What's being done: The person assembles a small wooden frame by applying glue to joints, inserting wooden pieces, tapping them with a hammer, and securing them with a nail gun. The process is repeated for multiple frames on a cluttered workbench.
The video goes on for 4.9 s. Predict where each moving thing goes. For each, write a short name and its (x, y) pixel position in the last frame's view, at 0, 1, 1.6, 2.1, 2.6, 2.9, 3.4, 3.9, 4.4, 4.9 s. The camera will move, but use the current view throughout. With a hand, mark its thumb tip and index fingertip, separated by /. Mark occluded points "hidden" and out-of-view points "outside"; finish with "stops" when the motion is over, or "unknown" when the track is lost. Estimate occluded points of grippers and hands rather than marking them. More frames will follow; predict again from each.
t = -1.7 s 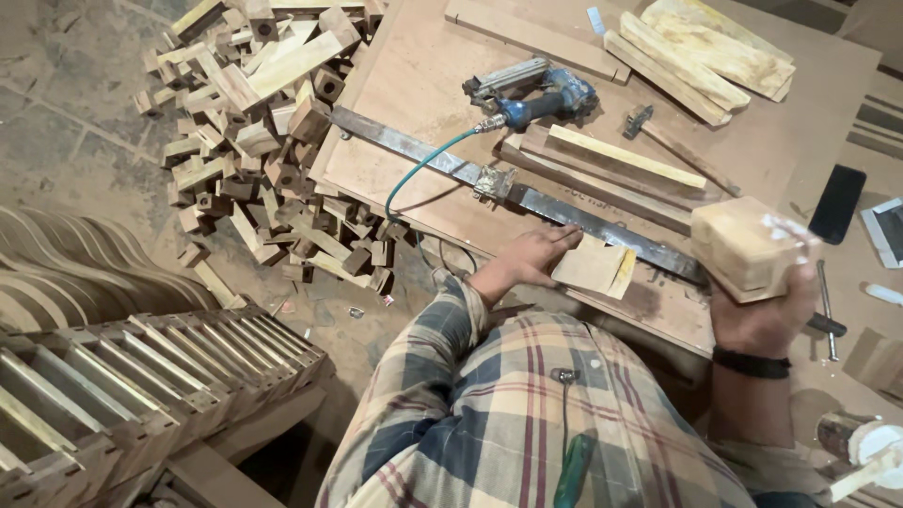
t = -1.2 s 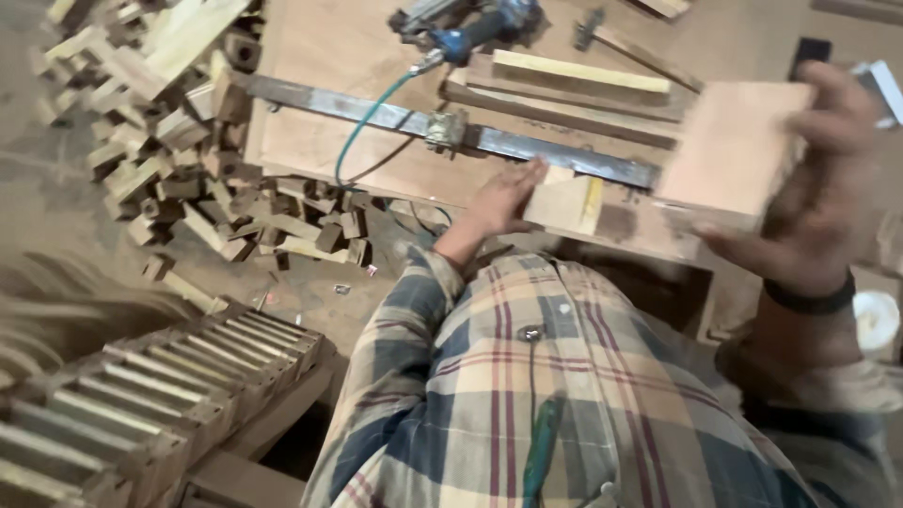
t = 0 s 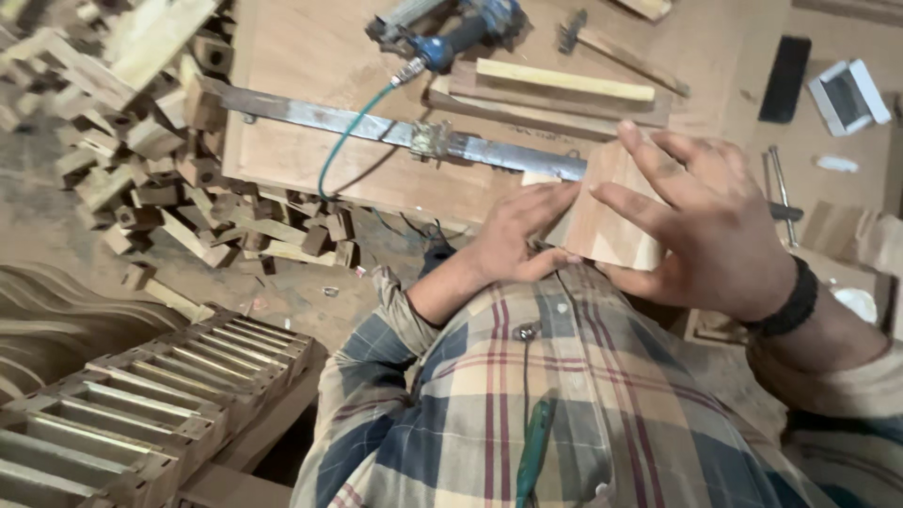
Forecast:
pale wooden frame (rail with two end blocks): (607, 212) (645, 251) (573, 199) (565, 196) (563, 193) (562, 191) (561, 178) (566, 173) (573, 167) (573, 167)
pair of yellow and brown wooden strips: (562, 86) (562, 86) (562, 86) (562, 86) (562, 86) (562, 86) (562, 86) (559, 103) (618, 91) (553, 224)
left hand: (574, 257)/(577, 182) (542, 218)/(516, 217) (508, 181)/(471, 170) (513, 185)/(478, 157) (492, 200)/(487, 148) (484, 199)/(500, 130) (480, 179)/(496, 111) (479, 178)/(493, 111) (489, 218)/(458, 162) (501, 209)/(506, 214)
right hand: (610, 258)/(602, 187) (728, 299)/(792, 268) (669, 253)/(713, 218) (647, 226)/(672, 206) (644, 229)/(664, 202) (643, 232)/(678, 173) (644, 217)/(673, 152) (632, 161)/(664, 110) (683, 151)/(704, 132) (632, 264)/(632, 255)

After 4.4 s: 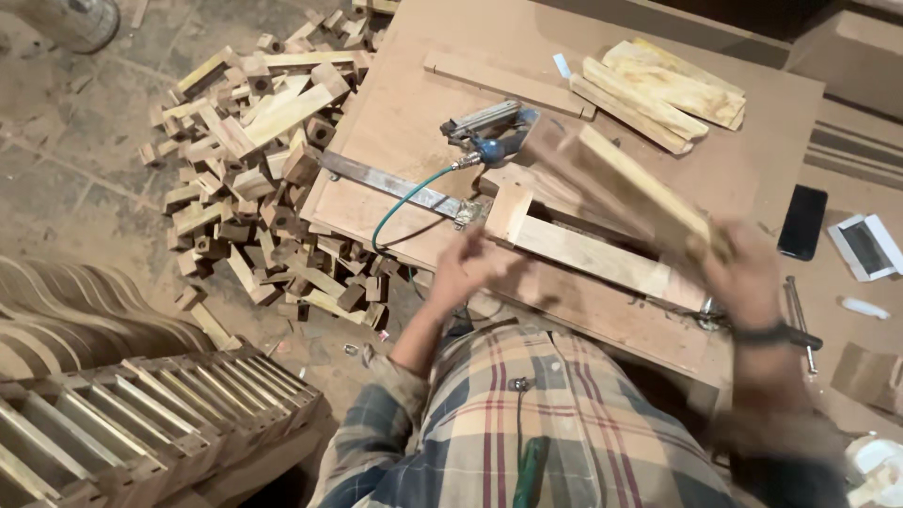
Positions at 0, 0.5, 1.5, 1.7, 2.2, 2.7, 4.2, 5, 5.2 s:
pale wooden frame (rail with two end blocks): (590, 255) (590, 255) (590, 255) (590, 255) (612, 253) (631, 255) (655, 263) (657, 257) (659, 254)
pair of yellow and brown wooden strips: (635, 190) (570, 306) (588, 280) (585, 277) (605, 283) (624, 280) hidden hidden hidden
bar clamp's metal screw handle: (801, 327) (801, 327) (801, 327) (801, 327) (801, 327) hidden outside outside outside
left hand: (502, 279)/(482, 226) (517, 280)/(522, 286) (545, 250)/(551, 254) (547, 252)/(546, 259) (529, 251)/(545, 194) (551, 229)/(565, 192) (649, 291)/(690, 232) (670, 293)/(690, 227) (663, 284)/(693, 222)
right hand: (688, 241)/(709, 228) (643, 354)/(643, 346) (650, 314)/(678, 302) (654, 305)/(681, 302) (668, 313)/(695, 308) (688, 307)/(717, 272) outside (861, 349)/(835, 350) outside/(883, 424)

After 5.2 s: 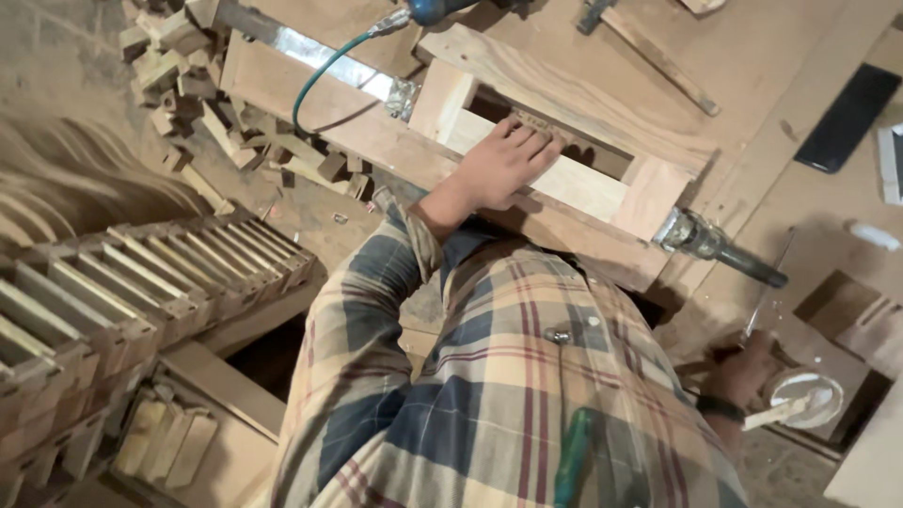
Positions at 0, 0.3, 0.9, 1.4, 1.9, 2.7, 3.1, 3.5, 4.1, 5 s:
pale wooden frame (rail with two end blocks): (539, 164) (541, 165) (527, 159) (530, 163) (524, 160) (505, 164) stops
wooden-handled hammer: (652, 55) (652, 55) (655, 54) (657, 53) (659, 54) (641, 160) (615, 256) (600, 246) (573, 245) (595, 232)
bar clamp's metal screw handle: (769, 286) (759, 302) (761, 276) stops
left hand: (530, 198)/(563, 136) (532, 197)/(561, 136) (530, 187)/(558, 132) (521, 196)/(553, 139) (444, 148)/(448, 79) (412, 122)/(428, 84) (412, 123)/(426, 83) (417, 124)/(433, 85) (411, 164)/(416, 55) (423, 154)/(417, 55)
right hand: (752, 323)/(730, 331) (746, 330)/(723, 339) outside (667, 101)/(695, 71) (655, 103)/(681, 84) (606, 224)/(636, 210) (560, 316)/(570, 324) (542, 295)/(558, 304) (444, 222)/(457, 225) (538, 270)/(535, 282)

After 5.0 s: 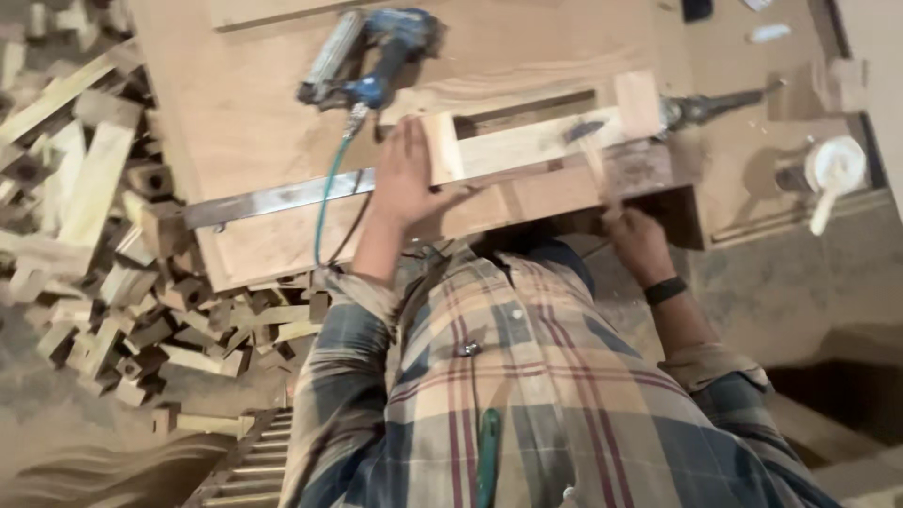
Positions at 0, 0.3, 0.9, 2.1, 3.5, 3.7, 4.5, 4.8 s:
wooden-handled hammer: (600, 172) (637, 159) (533, 227) (524, 182) (550, 166) (609, 172) (627, 161) (610, 128)
left hand: (464, 192)/(412, 119) (460, 182)/(411, 117) (447, 192)/(417, 104) (450, 186)/(414, 102) (450, 169)/(412, 105) (468, 179)/(440, 108) (527, 180)/(503, 112) (525, 177)/(507, 111)
right hand: (613, 213)/(614, 226) (650, 194)/(644, 211) (575, 224)/(575, 204) (566, 190)/(562, 171) (585, 186)/(590, 195) (632, 209)/(636, 216) (640, 207)/(655, 203) (625, 179)/(640, 167)

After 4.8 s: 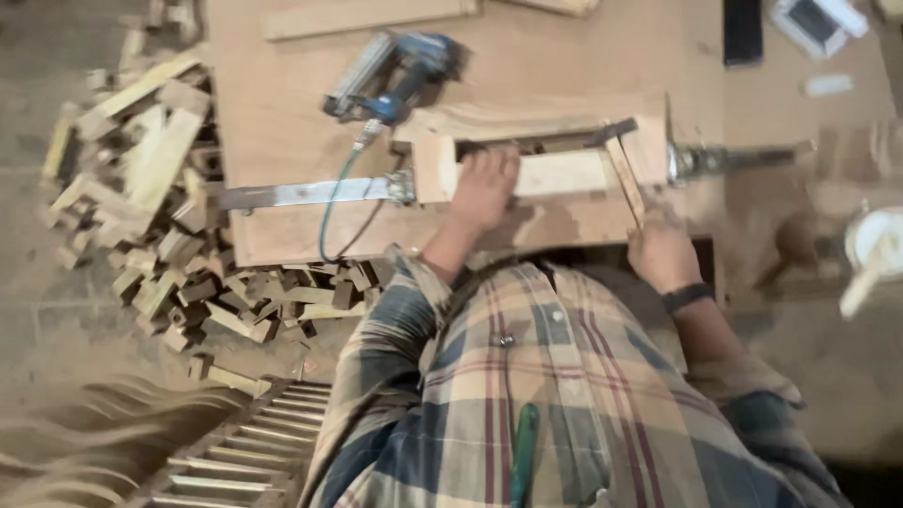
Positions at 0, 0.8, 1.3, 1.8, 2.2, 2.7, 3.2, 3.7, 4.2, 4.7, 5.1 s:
wooden-handled hammer: (625, 175) (553, 72) stops
blue pneumatic nail gun: (395, 76) (399, 56) (567, 40) (643, 133) (575, 189) (511, 181) (506, 177) (500, 163) (692, 184) (682, 190) (690, 188)
left hand: (526, 212)/(514, 147) (416, 94)/(396, 81) (549, 164)/(522, 113) (540, 257)/(540, 241) (468, 211)/(402, 182) (476, 203)/(420, 152) (477, 206)/(422, 151) (472, 205)/(420, 154) (461, 213)/(409, 157) (451, 219)/(410, 168) (454, 215)/(413, 165)
right hand: (632, 228)/(651, 218) (611, 220)/(611, 214) (563, 112)/(573, 86) (633, 152)/(635, 162) (581, 188)/(587, 216) (515, 171)/(537, 203) (507, 170)/(532, 202) (495, 157)/(522, 183) (699, 167)/(685, 186) (692, 180)/(681, 205) (696, 174)/(683, 202)

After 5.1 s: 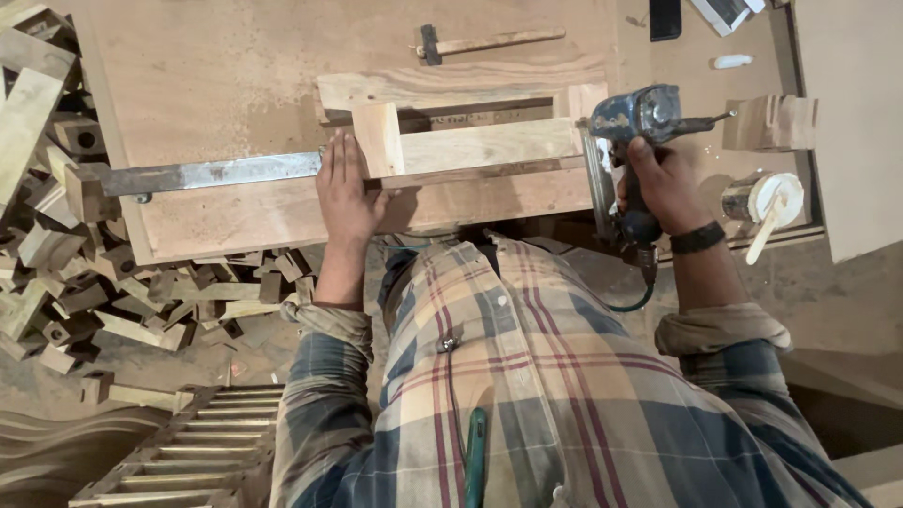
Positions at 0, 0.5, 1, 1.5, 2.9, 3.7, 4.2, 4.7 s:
pale wooden frame (rail with two end blocks): (487, 144) (487, 144) (487, 144) (487, 144) (508, 131) (514, 121) stops
blue pneumatic nail gun: (631, 152) (638, 177) (640, 171) (392, 49) (302, 38) stops
bar clamp's metal screw handle: (721, 117) (721, 117) (721, 117) (721, 117) (764, 91) (715, 109) (705, 118) (696, 145)
left hand: (396, 190)/(347, 136) (394, 191)/(348, 141) (394, 190)/(354, 148) (364, 204)/(363, 189) (502, 121)/(490, 115) (515, 118)/(500, 111) stops
right hand: (636, 138)/(622, 167) (644, 167)/(627, 187) (644, 160)/(624, 178) outside/(385, 44) (741, 90)/(720, 106) (725, 117)/(683, 117) (719, 149)/(676, 165) (704, 143)/(696, 137)

